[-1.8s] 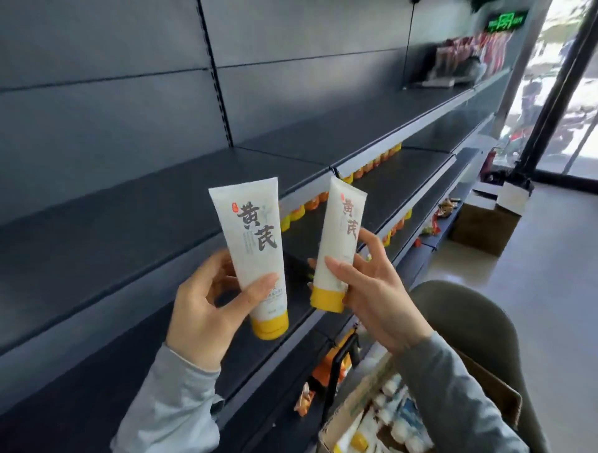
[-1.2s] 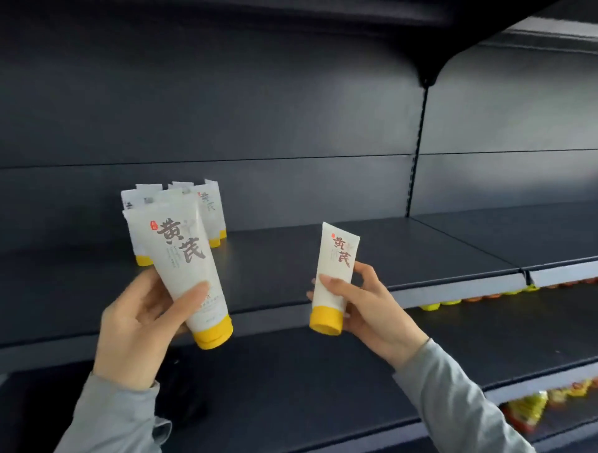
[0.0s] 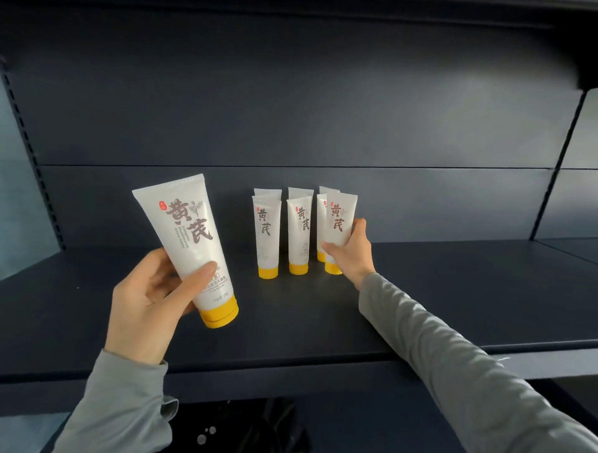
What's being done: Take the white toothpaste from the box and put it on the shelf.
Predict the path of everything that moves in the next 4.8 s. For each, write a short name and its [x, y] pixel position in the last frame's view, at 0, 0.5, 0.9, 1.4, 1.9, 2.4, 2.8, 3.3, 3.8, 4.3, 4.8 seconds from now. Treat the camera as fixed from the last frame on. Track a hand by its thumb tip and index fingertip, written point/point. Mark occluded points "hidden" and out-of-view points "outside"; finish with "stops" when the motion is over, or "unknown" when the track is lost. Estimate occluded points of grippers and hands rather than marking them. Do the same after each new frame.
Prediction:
white tube with yellow cap: [192, 250] [224, 250] [243, 248] [263, 238] [279, 237] [277, 227] [264, 250] stops
left hand: [209, 271]/[200, 247] [245, 265]/[236, 243] [265, 261]/[257, 242] [287, 250]/[276, 229] [304, 254]/[286, 236] [229, 263]/[218, 231] [218, 310]/[193, 268] [213, 305]/[192, 272] [227, 324]/[216, 274] [325, 341]/[290, 285] outside/[537, 416]
right hand: [322, 241]/[343, 226] [320, 253]/[338, 236] [321, 252]/[336, 235] [302, 262]/[308, 222] [281, 271]/[293, 227] [263, 246]/[283, 217] [254, 267]/[271, 241] [252, 266]/[272, 243] [267, 267]/[289, 243] [475, 355]/[482, 293] outside

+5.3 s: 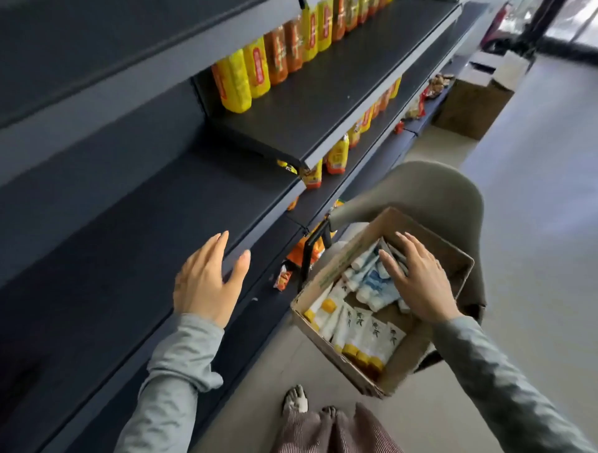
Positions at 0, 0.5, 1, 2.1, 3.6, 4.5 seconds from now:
white tube with yellow cap: [342, 327] [342, 327] [342, 327] [342, 329] [338, 277] [311, 271]
left hand: [246, 253]/[226, 228] [294, 251]/[285, 232] [317, 265]/[309, 251] [325, 283]/[318, 271] [341, 289]/[339, 276] [316, 281]/[313, 268]
right hand: [381, 253]/[396, 232] [377, 292]/[394, 289] [345, 318]/[365, 314] [336, 319]/[349, 305] [344, 264]/[347, 265] [341, 307]/[353, 308]

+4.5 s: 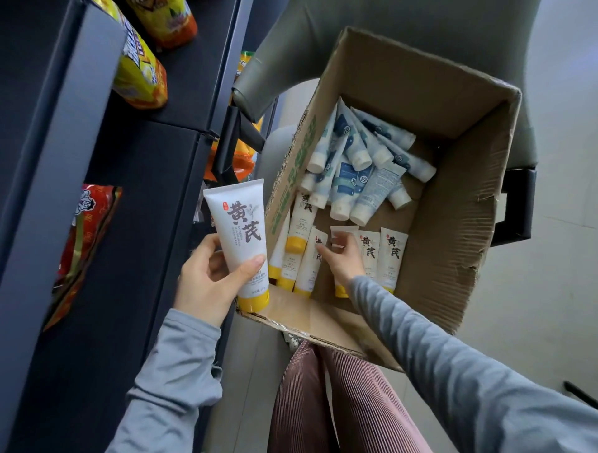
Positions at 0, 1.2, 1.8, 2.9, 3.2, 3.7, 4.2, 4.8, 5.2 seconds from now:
white tube with yellow cap: [243, 245] [239, 235] [190, 274] hidden hidden hidden hidden hidden hidden
white tube with yellow cap: [301, 221] [299, 224] [320, 242] hidden hidden hidden hidden hidden hidden
left hand: [260, 257]/[244, 238] [256, 249]/[240, 228] [217, 282]/[192, 267] unknown
right hand: [315, 245]/[332, 235] [288, 231]/[309, 222] [318, 259]/[309, 243] unknown

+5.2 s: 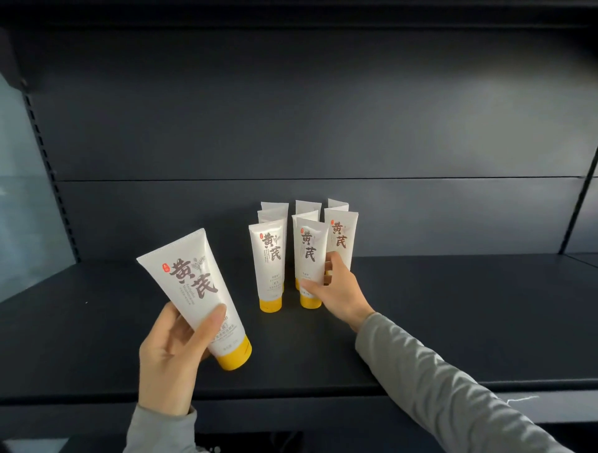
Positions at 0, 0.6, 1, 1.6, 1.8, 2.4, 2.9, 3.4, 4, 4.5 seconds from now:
white tube with yellow cap: [200, 299] [224, 281] [290, 264] [305, 271] [324, 263] [348, 259] stops
left hand: [219, 320]/[212, 290] [243, 299]/[236, 272] [312, 289]/[298, 263] [330, 291]/[311, 268] [316, 299]/[304, 259] [236, 332]/[224, 284] [236, 333]/[228, 287] [243, 341]/[241, 288] [405, 425]/[380, 348] outside
right hand: [300, 278]/[316, 256] [325, 260]/[341, 245] [296, 317]/[310, 258] [300, 313]/[321, 255] [308, 297]/[331, 245] [334, 275]/[354, 248] [330, 281]/[350, 256] [380, 284]/[395, 262] outside outside

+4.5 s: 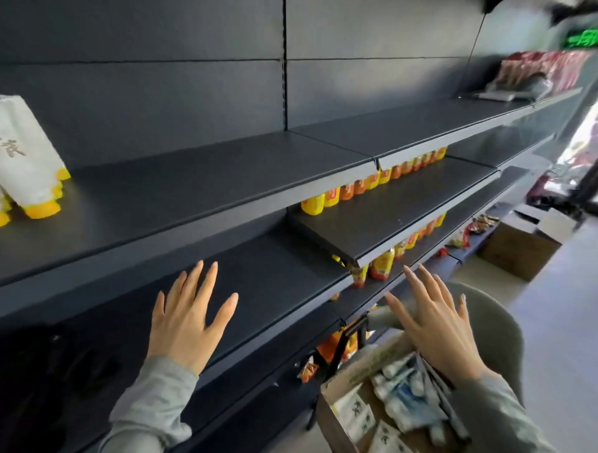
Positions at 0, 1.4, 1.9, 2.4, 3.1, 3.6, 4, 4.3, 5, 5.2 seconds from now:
white tube with yellow cap: hidden [362, 408] [357, 426] [355, 418] [375, 357] [356, 347] [350, 345] [347, 348] [341, 345] [339, 344]
white tube with yellow cap: hidden [380, 439] [380, 439] [380, 439] [380, 439] [380, 439] [380, 439] [378, 441] [369, 434] [372, 416]
left hand: [232, 300]/[213, 258] [349, 346]/[343, 329] [353, 362]/[350, 350] [355, 360]/[352, 353] [373, 358]/[375, 353] [356, 352]/[358, 346] [351, 348]/[352, 344] [348, 350]/[348, 346] [342, 347]/[342, 344] [341, 344]/[341, 342]
right hand: [389, 297]/[406, 262] [372, 405]/[395, 411] [346, 426]/[360, 440] [343, 420]/[361, 435] [360, 368]/[375, 369] [352, 373]/[370, 371] [363, 417]/[384, 426] [367, 441]/[391, 442] [358, 433]/[373, 435] [362, 415]/[376, 414]

